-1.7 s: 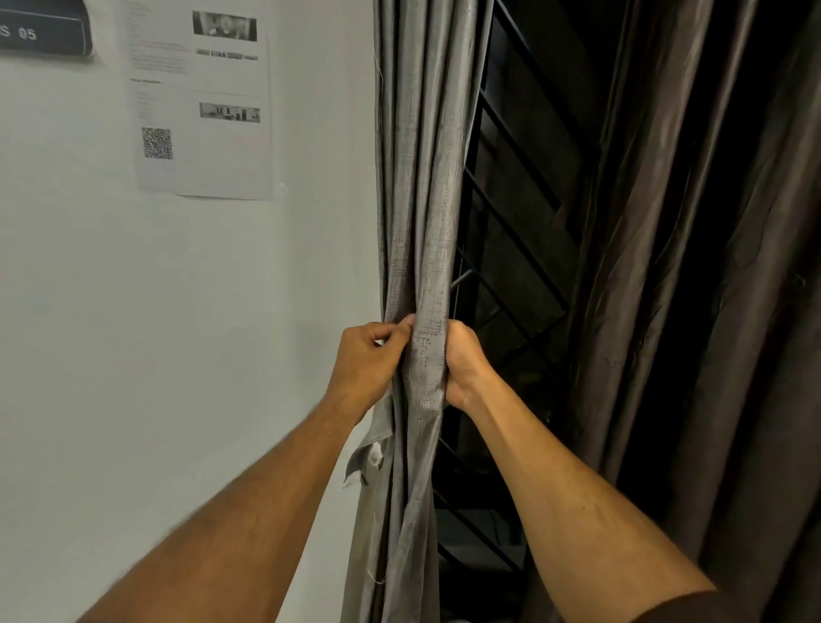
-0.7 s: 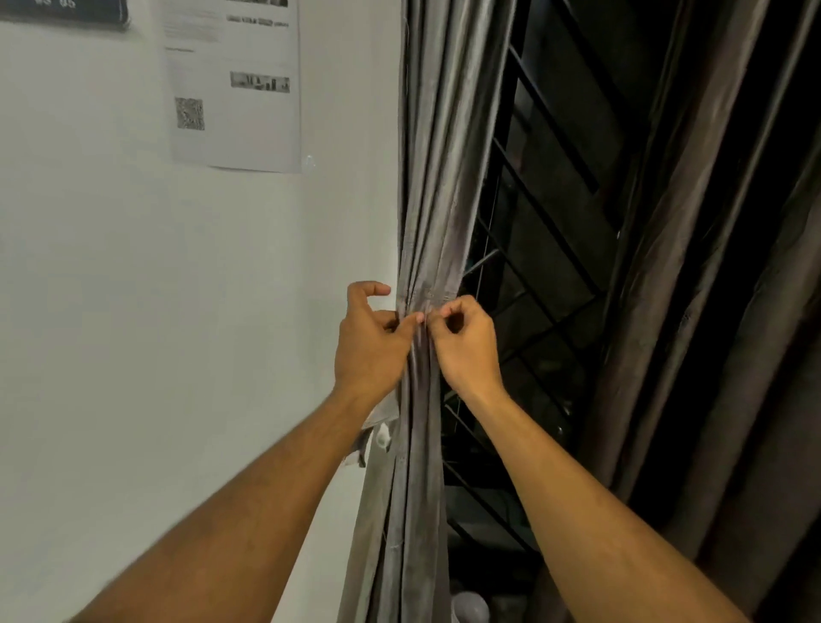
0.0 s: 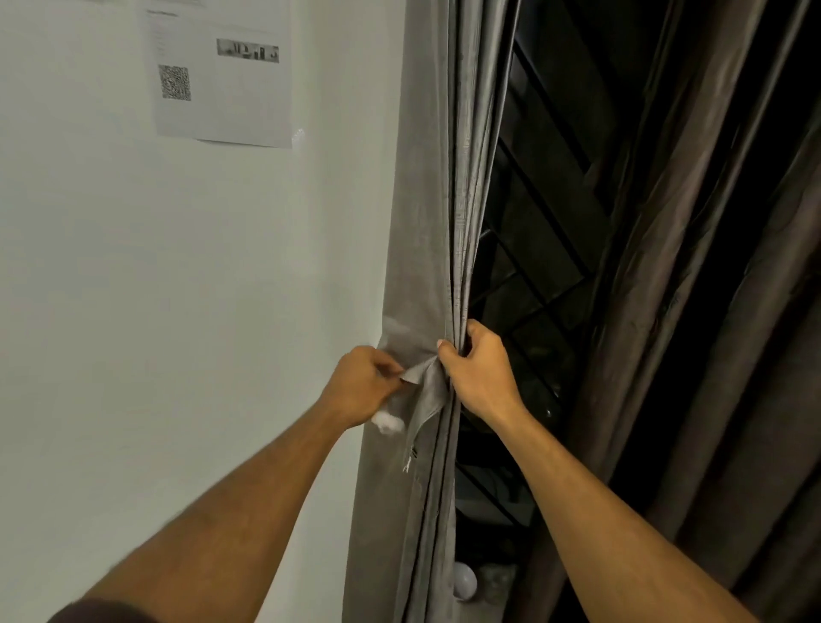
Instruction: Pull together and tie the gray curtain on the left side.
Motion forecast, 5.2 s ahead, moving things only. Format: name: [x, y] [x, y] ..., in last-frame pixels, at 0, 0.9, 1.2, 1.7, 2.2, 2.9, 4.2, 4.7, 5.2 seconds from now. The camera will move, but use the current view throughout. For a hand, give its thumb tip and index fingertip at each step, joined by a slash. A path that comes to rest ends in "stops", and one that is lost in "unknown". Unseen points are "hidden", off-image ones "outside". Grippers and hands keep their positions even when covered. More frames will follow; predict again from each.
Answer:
gray curtain: [434, 302] [404, 308] [400, 314] [393, 321] [376, 328] [378, 333] [359, 339] [344, 347] [352, 352]
gray fabric tieback: [417, 392] [384, 417] [370, 419] [375, 420] [365, 396] [386, 385] [352, 404] [338, 405] [330, 413]
left hand: [404, 379]/[403, 379] [411, 336]/[411, 335] [399, 336]/[399, 340] [398, 339]/[387, 347] [357, 374]/[355, 388] [383, 395]/[390, 380] [355, 392]/[350, 407] [331, 395]/[341, 392] [329, 424]/[329, 418]
right hand: [441, 339]/[441, 326] [460, 350]/[442, 340] [415, 346]/[406, 352] [419, 359]/[425, 354] [390, 384]/[380, 402] [409, 373]/[363, 398] [367, 385]/[360, 390] [344, 369]/[341, 373] [369, 392]/[366, 406]

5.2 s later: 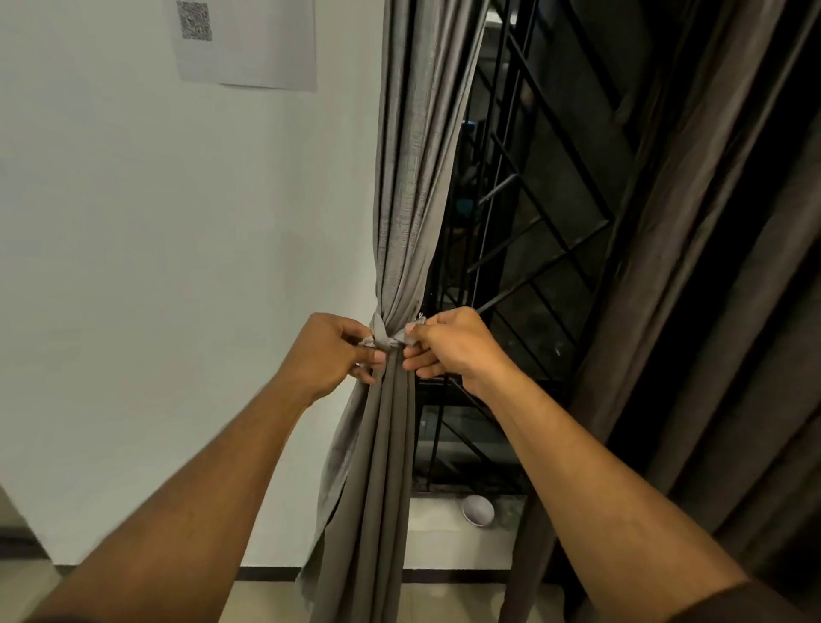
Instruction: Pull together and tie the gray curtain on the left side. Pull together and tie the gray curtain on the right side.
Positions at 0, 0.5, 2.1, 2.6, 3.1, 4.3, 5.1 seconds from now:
gray curtain: [400, 289] [418, 255] outside stops
dark brown curtain: [667, 295] [667, 295] outside outside outside outside outside
gray fabric tieback: [391, 339] [413, 317] hidden hidden hidden [514, 272] [514, 272]
left hand: [377, 358]/[377, 353] [404, 317]/[380, 348] [692, 2]/outside [648, 49]/[681, 19] outside [660, 171]/[660, 174] [723, 138]/[738, 142]
right hand: [414, 328]/[410, 342] [433, 293]/[443, 306] [663, 15]/outside outside outside [762, 146]/[774, 117] [748, 150]/[728, 147]

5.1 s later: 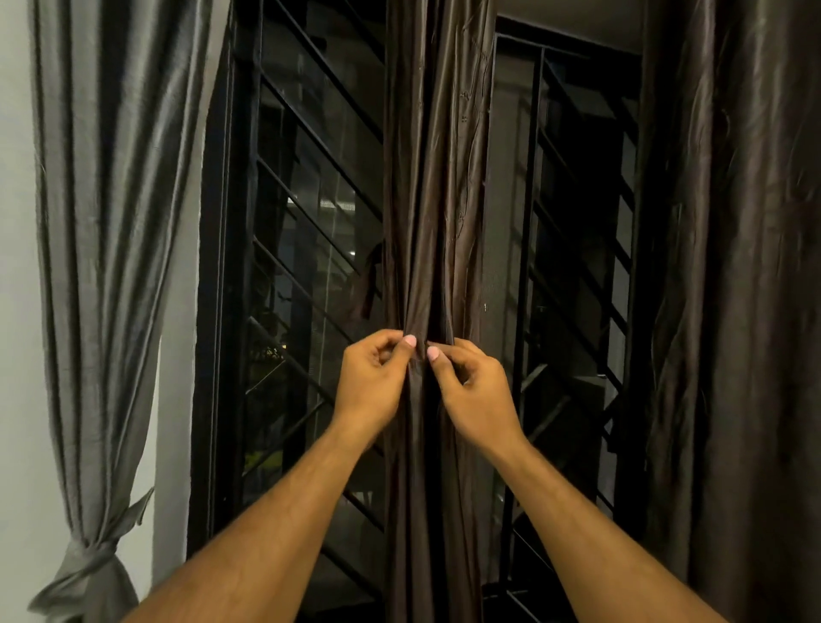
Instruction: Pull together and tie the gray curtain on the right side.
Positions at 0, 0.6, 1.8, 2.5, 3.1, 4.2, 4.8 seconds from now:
dark brown curtain: [430, 321] [430, 320] [405, 283] [410, 260] [410, 248] [392, 225] [397, 240]
brown fabric tieback: [369, 280] [369, 280] [369, 280] [369, 280] [374, 260] [390, 260] [367, 275]
left hand: [412, 338]/[422, 343] [384, 318]/[377, 314] [377, 292]/[363, 275] [358, 257]/[326, 245] [391, 221]/[411, 245] [392, 230]/[364, 259] [369, 255]/[383, 264]
right hand: [432, 350]/[422, 346] [434, 331]/[432, 361] [413, 307]/[428, 282] [418, 273]/[408, 259] [393, 274]/[387, 259] [390, 239]/[394, 244] [372, 236]/[381, 277]

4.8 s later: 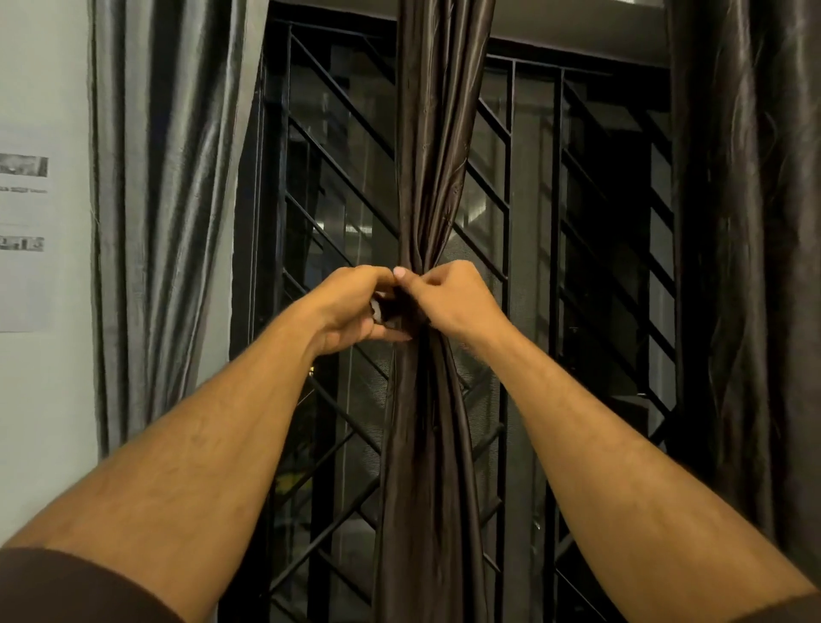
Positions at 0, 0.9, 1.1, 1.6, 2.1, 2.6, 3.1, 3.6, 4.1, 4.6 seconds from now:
dark brown curtain: [423, 270] [437, 267] [432, 266] [411, 263] [409, 266] [438, 265] [646, 23] stops
dark brown curtain: [754, 283] [754, 283] [754, 283] [754, 283] [754, 283] [754, 283] [754, 283] outside outside outside
brown fabric tieback: [395, 308] [424, 302] [423, 298] [413, 297] [417, 294] [439, 286] [426, 287] stops
left hand: [396, 286]/[410, 294] [432, 276]/[413, 297] [426, 286]/[421, 297] [395, 306]/[403, 296] [401, 297]/[394, 295] [408, 286]/[407, 291] [691, 295]/[656, 281] [748, 230]/[721, 184] [750, 225]/[736, 167] [686, 208]/[703, 167]
right hand: [398, 267]/[408, 308] [408, 328]/[414, 326] [430, 305]/[432, 306] [394, 267]/[400, 274] [424, 276]/[428, 288] [468, 257]/[469, 273] [737, 241]/[759, 231] [784, 218]/outside [717, 192]/[692, 182] [779, 144]/outside

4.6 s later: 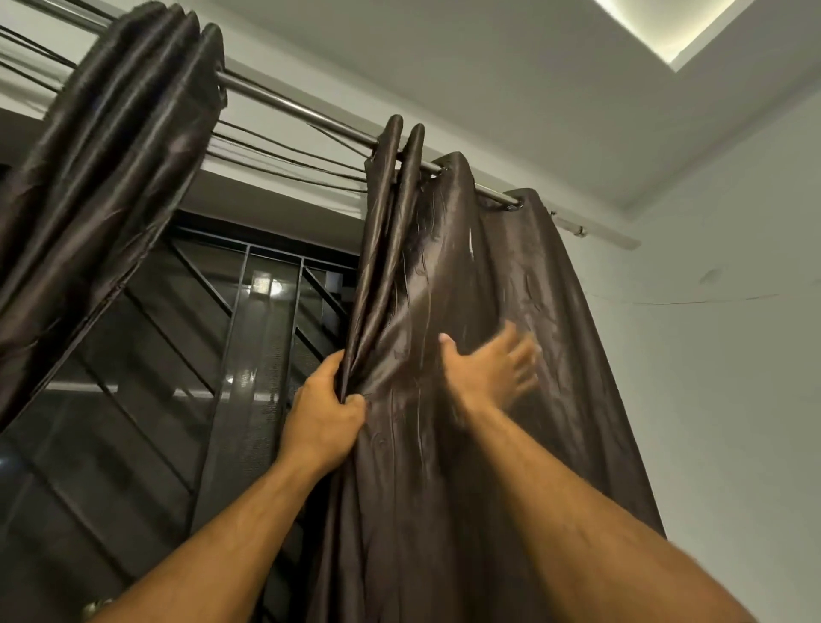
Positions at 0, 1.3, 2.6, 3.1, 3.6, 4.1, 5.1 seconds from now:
dark brown curtain: [468, 372] [398, 389] [340, 608] [333, 602] [315, 605] [325, 560] [349, 574]
left hand: [353, 401]/[367, 356] [339, 404]/[348, 358] [351, 559]/[353, 574] [303, 579]/[308, 563] [286, 586]/[294, 575] [346, 558]/[304, 549] [328, 574]/[324, 558]
right hand: [441, 337]/[503, 329] [412, 369]/[405, 345] [386, 521]/[410, 447] [357, 543]/[363, 557] [348, 543]/[380, 518] [381, 540]/[378, 546] [374, 548]/[392, 516]

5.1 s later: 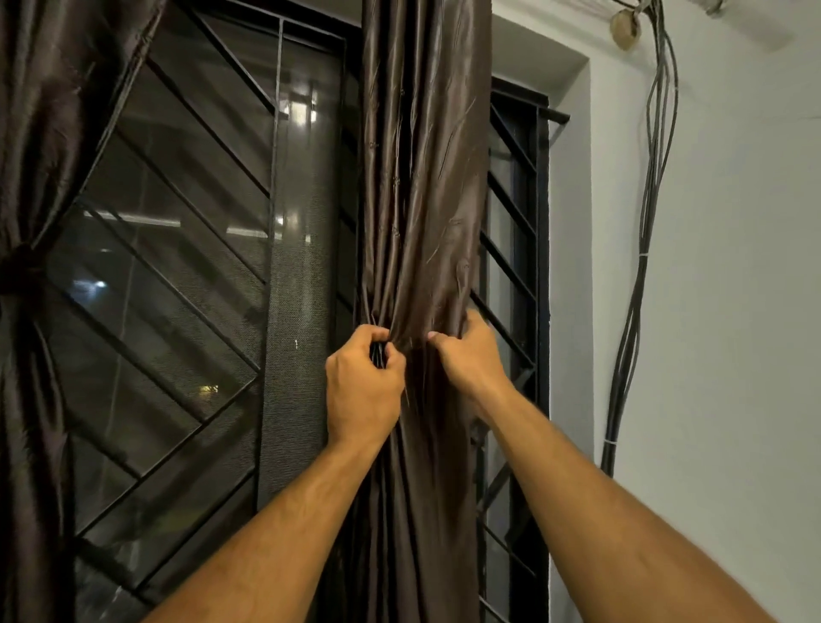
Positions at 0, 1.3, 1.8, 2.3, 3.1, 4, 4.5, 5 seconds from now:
dark brown curtain: [421, 308] [416, 373] [410, 392] [405, 420] [377, 435] [372, 443] stops
left hand: [390, 342]/[386, 331] [371, 483]/[357, 483] [366, 488]/[352, 483] [388, 461]/[391, 481] [385, 480]/[375, 460] [378, 471]/[363, 448] [369, 478]/[352, 468] [381, 486]/[367, 457]
right hand: [429, 331]/[444, 312] [426, 400]/[425, 369] [415, 442]/[425, 410] [401, 479]/[400, 453] [430, 444]/[424, 437] [400, 478]/[379, 475] [392, 483]/[394, 479] [371, 469]/[376, 444]

